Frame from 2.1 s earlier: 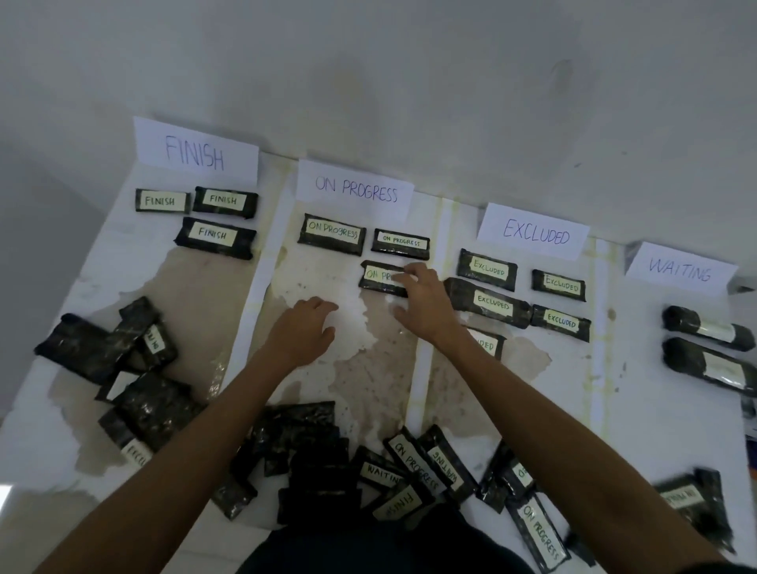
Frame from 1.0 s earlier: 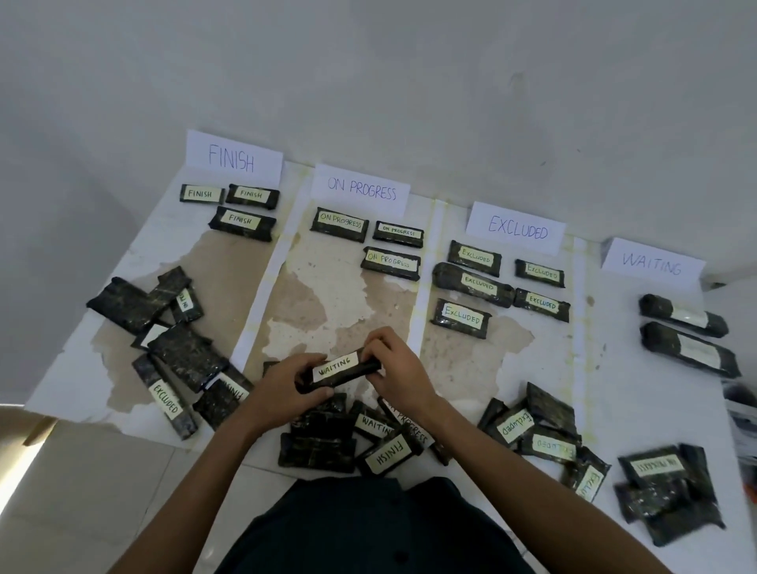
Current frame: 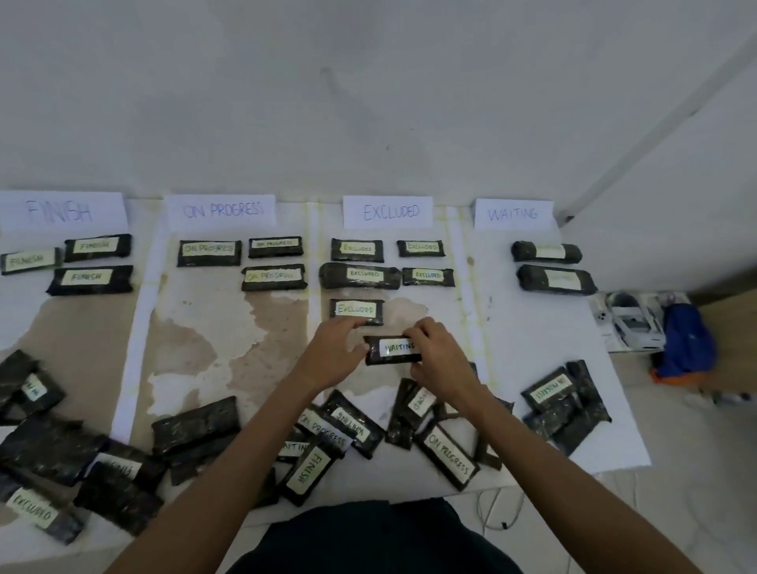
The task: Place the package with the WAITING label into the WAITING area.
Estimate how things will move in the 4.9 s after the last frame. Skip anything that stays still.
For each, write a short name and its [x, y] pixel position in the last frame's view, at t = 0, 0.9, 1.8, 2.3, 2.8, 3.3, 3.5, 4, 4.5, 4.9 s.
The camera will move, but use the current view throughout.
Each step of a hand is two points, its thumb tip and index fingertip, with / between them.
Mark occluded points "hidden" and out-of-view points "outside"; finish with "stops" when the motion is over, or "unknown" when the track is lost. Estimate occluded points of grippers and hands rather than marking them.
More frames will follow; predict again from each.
small black package labeled WAITING: [395, 349] [493, 251] [486, 246] stops
short black package labeled WAITING: [452, 369] [452, 369] [452, 369] [447, 369] [466, 348] [477, 333] [485, 323] [490, 277] stops
left hand: [365, 341]/[364, 317] [479, 286]/[477, 270] [470, 290]/[468, 275] [437, 359]/[436, 343] [444, 345]/[442, 330] [485, 345]/[475, 315] [491, 346]/[480, 310] [484, 289]/[490, 263] [489, 294]/[494, 273] [511, 350]/[505, 341]
right hand: [418, 363]/[408, 337] [507, 261]/[501, 241] [496, 274]/[489, 264] [463, 395]/[448, 357] [477, 357]/[468, 342] [481, 341]/[477, 333] [488, 333]/[485, 326] [529, 328]/[528, 318] [546, 348]/[536, 331] [558, 384]/[539, 370]

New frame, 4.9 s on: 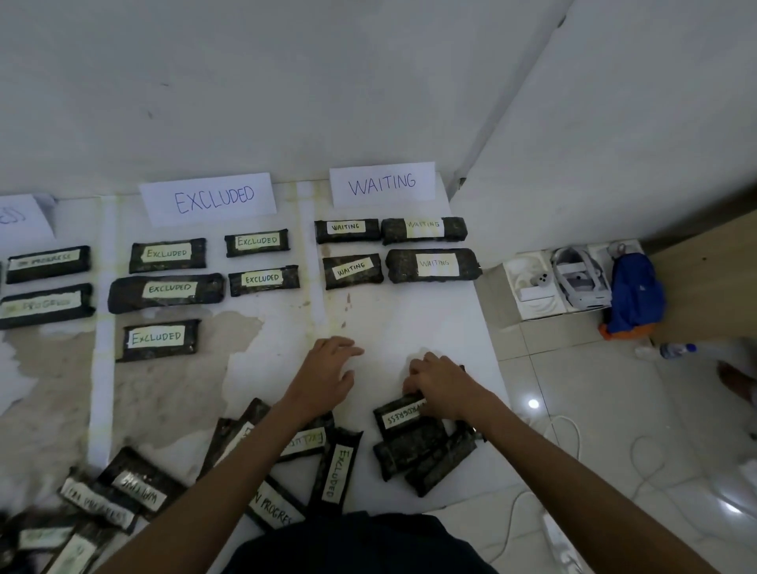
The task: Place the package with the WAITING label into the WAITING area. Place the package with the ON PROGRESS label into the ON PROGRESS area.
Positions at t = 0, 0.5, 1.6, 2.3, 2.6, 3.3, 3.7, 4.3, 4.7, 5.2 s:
black package labeled ON PROGRESS: [405, 413] [323, 370] outside outside outside stops
black package labeled WAITING: outside outside outside outside outside outside outside outside outside [210, 387]
left hand: [352, 370]/[359, 353] [314, 380]/[309, 346] outside outside outside outside outside outside outside [137, 415]/[143, 364]
right hand: [421, 402]/[404, 383] [323, 384]/[337, 371] [39, 404]/[45, 389] [57, 404]/[51, 375] [45, 405]/[45, 375] outside outside outside [1, 482]/[8, 422] [215, 421]/[228, 366]

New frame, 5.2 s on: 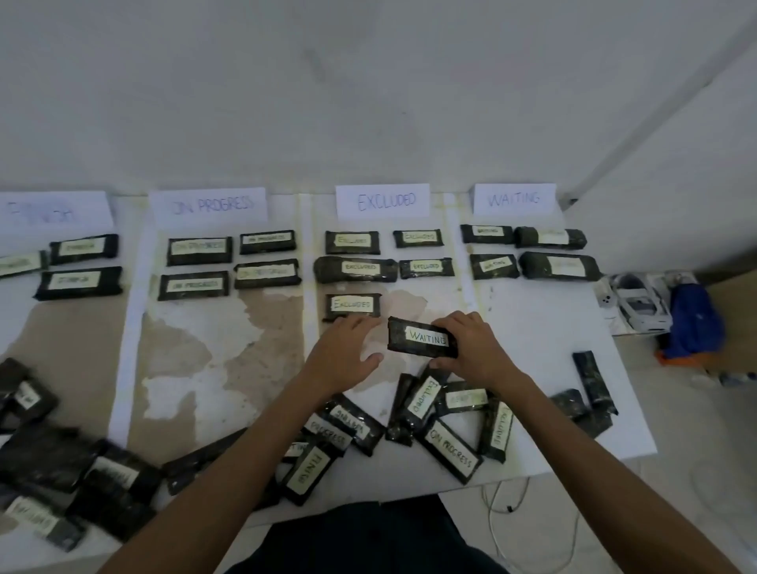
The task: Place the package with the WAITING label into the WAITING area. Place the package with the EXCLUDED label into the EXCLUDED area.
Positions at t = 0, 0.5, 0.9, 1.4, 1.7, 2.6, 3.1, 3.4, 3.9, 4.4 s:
black package labeled WAITING: [422, 338] [507, 311] [501, 305] stops
black package labeled EXCLUDED: [498, 426] [498, 426] [498, 426] [498, 426] [493, 439] [483, 385] [452, 337] [430, 304] stops
black package labeled EXCLUDED: [423, 396] [423, 396] [423, 396] [423, 396] [423, 396] [423, 396] [423, 396] [423, 396] [423, 396] [425, 381]
left hand: [382, 351]/[380, 315] [461, 328]/[458, 302] [465, 332]/[462, 310] [456, 391]/[457, 367] [447, 402]/[448, 376] [461, 376]/[458, 360] [421, 340]/[414, 325] [407, 316]/[399, 301] [414, 362]/[407, 343] [416, 385]/[395, 362]
right hand: [428, 365]/[432, 325] [519, 331]/[517, 299] [516, 323]/[510, 290] [492, 398]/[505, 373] [469, 427]/[497, 384] [482, 405]/[483, 361] [471, 352]/[462, 326] [450, 315]/[440, 292] [451, 358]/[429, 333] [448, 381]/[431, 357]

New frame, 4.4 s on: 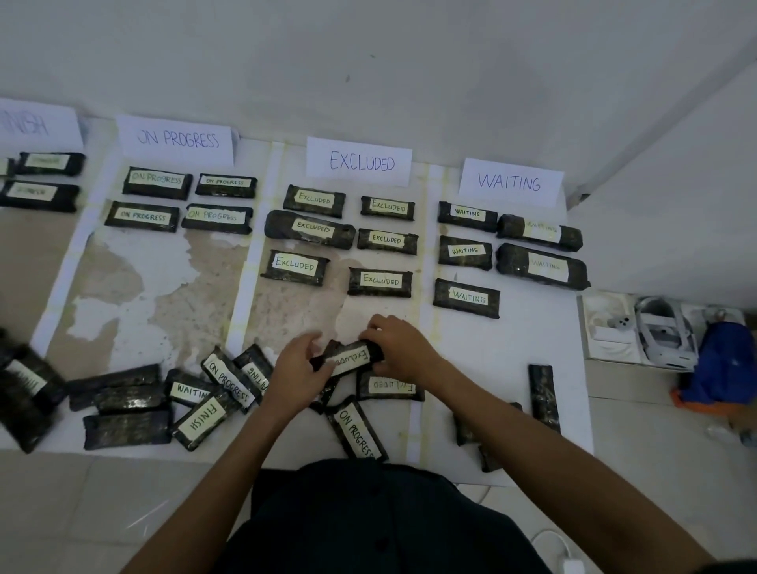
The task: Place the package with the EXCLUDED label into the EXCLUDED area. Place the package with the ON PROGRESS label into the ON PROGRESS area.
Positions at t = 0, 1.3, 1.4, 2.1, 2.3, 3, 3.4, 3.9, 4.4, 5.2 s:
black package labeled EXCLUDED: [348, 359] [379, 318] stops
black package labeled EXCLUDED: [390, 385] [384, 371] [381, 362] [287, 308] [291, 305] [306, 294] stops
black package labeled ON PROGRESS: [322, 388] [322, 388] [322, 388] [322, 388] [322, 388] [321, 372] [322, 355] [337, 337] [301, 362] [193, 264]
left hand: [332, 359]/[320, 332] [370, 324]/[375, 308] [360, 335]/[362, 315] [281, 330]/[279, 289] [273, 332]/[287, 285] [281, 299]/[308, 273] [283, 327]/[301, 304] [304, 352]/[309, 322] [296, 375]/[295, 366] [161, 293]/[149, 268]
right hand: [372, 364]/[361, 335] [402, 390]/[395, 352] [395, 380]/[390, 341] [280, 321]/[280, 323] [282, 320]/[279, 324] [314, 411]/[323, 349] [315, 388]/[320, 348] [371, 343]/[354, 341] [308, 355]/[326, 328] [222, 277]/[214, 256]

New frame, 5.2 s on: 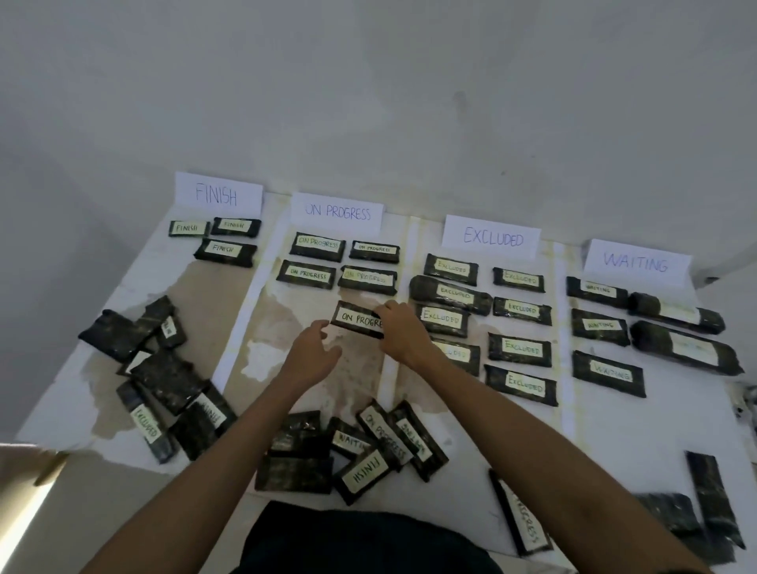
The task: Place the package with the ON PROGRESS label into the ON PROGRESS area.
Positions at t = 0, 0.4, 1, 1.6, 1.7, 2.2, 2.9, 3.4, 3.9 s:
black package labeled ON PROGRESS: [386, 433] [386, 433] [382, 434] [381, 402] [369, 395] [296, 344] [291, 292] [291, 299] [292, 300]
left hand: [341, 345]/[327, 321] [338, 337]/[332, 308] [348, 424]/[358, 392] [341, 438]/[364, 392] [339, 418]/[365, 377] [291, 354]/[301, 334] [298, 313]/[302, 283] [292, 323]/[302, 299] [359, 402]/[371, 386]
right hand: [386, 333]/[378, 313] [383, 325]/[373, 308] [394, 425]/[393, 407] [396, 409]/[395, 400] [380, 395]/[380, 387] [327, 344]/[329, 332] [337, 334]/[335, 330] [395, 371]/[393, 360] [409, 429]/[423, 419]

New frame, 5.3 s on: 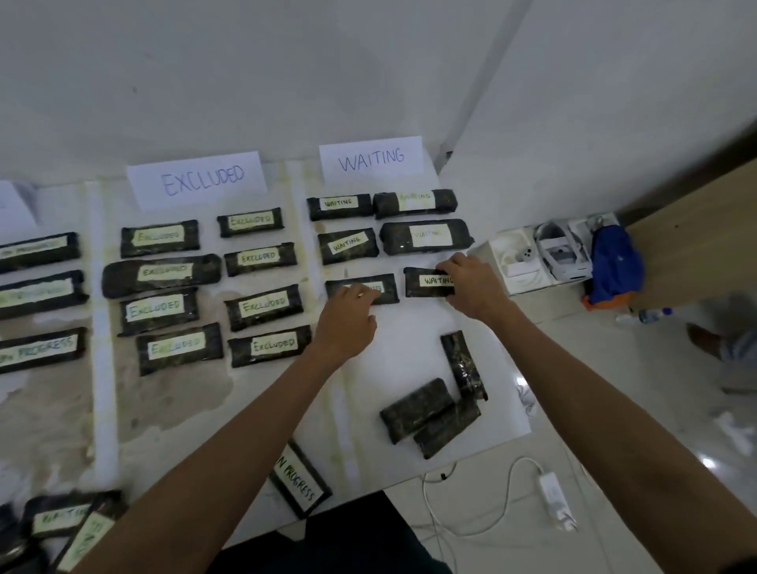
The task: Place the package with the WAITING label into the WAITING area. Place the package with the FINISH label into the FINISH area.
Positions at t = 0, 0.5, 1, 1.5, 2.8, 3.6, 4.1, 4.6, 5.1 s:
black package labeled FINISH: [464, 366] [464, 366] [462, 354] [421, 357] [58, 408] outside outside outside outside
left hand: [369, 314]/[375, 291] [388, 322]/[397, 298] [398, 368]/[405, 347] [406, 365]/[405, 346] [1, 440]/[6, 413] outside outside outside outside
right hand: [451, 291]/[441, 267] [444, 307]/[442, 279] [460, 340]/[460, 322] [426, 339]/[428, 327] [85, 429]/[73, 387] outside outside outside outside

